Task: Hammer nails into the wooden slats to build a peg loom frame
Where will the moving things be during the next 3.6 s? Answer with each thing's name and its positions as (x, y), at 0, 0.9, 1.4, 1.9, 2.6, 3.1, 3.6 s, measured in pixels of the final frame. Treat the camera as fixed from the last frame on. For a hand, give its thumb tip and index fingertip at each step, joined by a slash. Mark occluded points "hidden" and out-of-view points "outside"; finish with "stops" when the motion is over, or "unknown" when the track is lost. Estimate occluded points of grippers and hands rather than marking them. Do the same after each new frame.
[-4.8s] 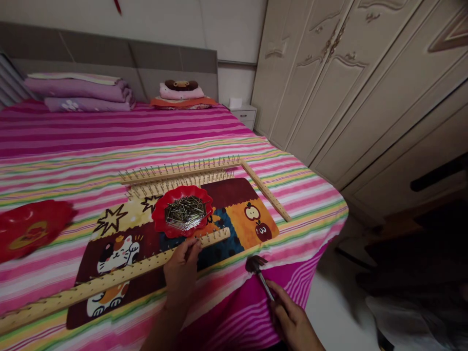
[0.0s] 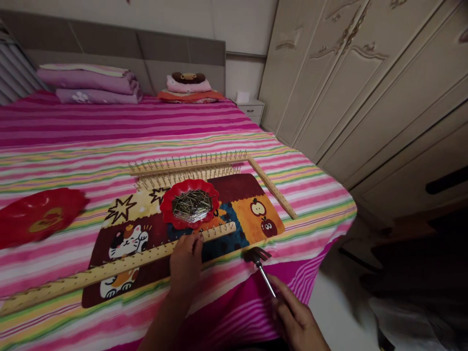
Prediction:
claw hammer: (266, 278) (247, 265) (257, 273) (264, 281) stops
metal nail: hidden hidden hidden hidden (186, 245) (191, 237) (192, 234)
left hand: (200, 237)/(203, 239) (199, 240)/(203, 240) (178, 218)/(182, 217) (175, 208)/(176, 211) (186, 251)/(184, 244) (189, 240)/(188, 237) (191, 239)/(190, 236)
right hand: (272, 294)/(263, 273) (256, 286)/(246, 260) unknown

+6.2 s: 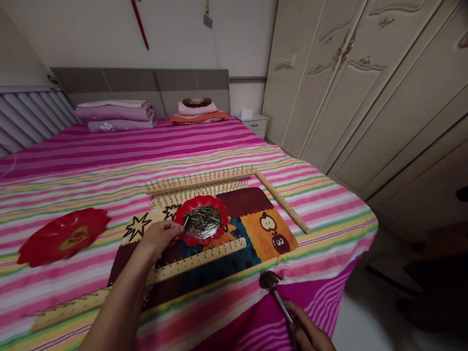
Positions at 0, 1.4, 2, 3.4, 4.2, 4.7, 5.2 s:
claw hammer: (280, 301) (279, 304) (279, 305) (225, 277) (260, 292) (276, 299) (276, 301)
metal nail: (185, 223) hidden (197, 258) (198, 256) hidden hidden hidden
right hand: (292, 319)/(282, 300) (290, 324)/(281, 301) (289, 326)/(279, 304) (236, 297)/(225, 274) unknown

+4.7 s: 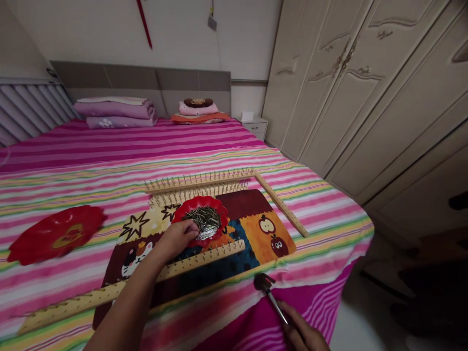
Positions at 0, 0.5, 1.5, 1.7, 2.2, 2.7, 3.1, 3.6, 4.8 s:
claw hammer: (274, 302) (274, 304) (275, 307) (275, 307) (226, 278) (219, 282) (275, 314) stops
metal nail: hidden (190, 250) (187, 262) (188, 262) (190, 261) (190, 261) hidden hidden hidden
left hand: (197, 232)/(196, 235) (184, 255)/(186, 248) (186, 264)/(184, 262) (187, 264)/(186, 262) (188, 266)/(191, 265) (187, 267)/(191, 265) (188, 247)/(190, 246) (202, 233)/(204, 238) (174, 271)/(172, 266)
right hand: (285, 323)/(275, 301) (284, 324)/(275, 301) (285, 325)/(275, 301) (284, 326)/(274, 302) (237, 302)/(226, 279) (231, 306)/(219, 283) (287, 337)/(275, 309) (285, 329)/(274, 306) (284, 334)/(272, 307)

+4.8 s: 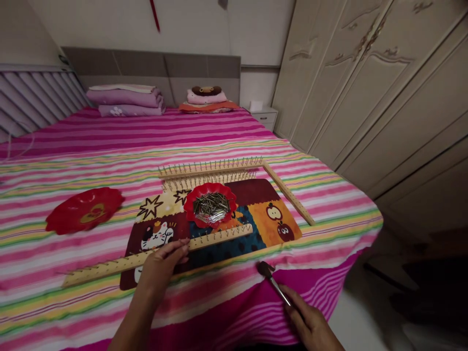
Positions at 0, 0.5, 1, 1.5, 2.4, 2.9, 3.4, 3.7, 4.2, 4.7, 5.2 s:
claw hammer: (277, 288) (277, 287) (277, 288) (221, 256) hidden hidden hidden (279, 284) (278, 285) (277, 285) (211, 260)
metal nail: hidden hidden hidden hidden hidden hidden (201, 209) (194, 226) (186, 241) (187, 242) (189, 244)
left hand: (189, 245)/(186, 242) (191, 243)/(190, 243) (193, 243)/(194, 245) (193, 245)/(195, 248) (192, 225)/(193, 224) (199, 214)/(201, 218) (199, 213)/(201, 213) (190, 231)/(192, 226) (183, 244)/(183, 240) (186, 245)/(184, 244) (186, 248)/(188, 245)
right hand: (286, 306)/(276, 284) (285, 305)/(277, 283) (285, 307)/(276, 285) (233, 273)/(221, 255) unknown

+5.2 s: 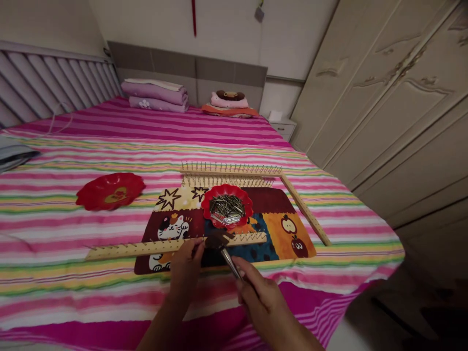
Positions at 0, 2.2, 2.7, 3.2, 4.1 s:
claw hammer: (230, 260) hidden (285, 301) (288, 299) (289, 302)
long wooden slat with holes: (176, 246) (230, 245) stops
left hand: (201, 243)/(203, 241) (208, 251)/(211, 243) (228, 217)/(228, 221) (226, 218)/(228, 222) (245, 230)/(240, 227)

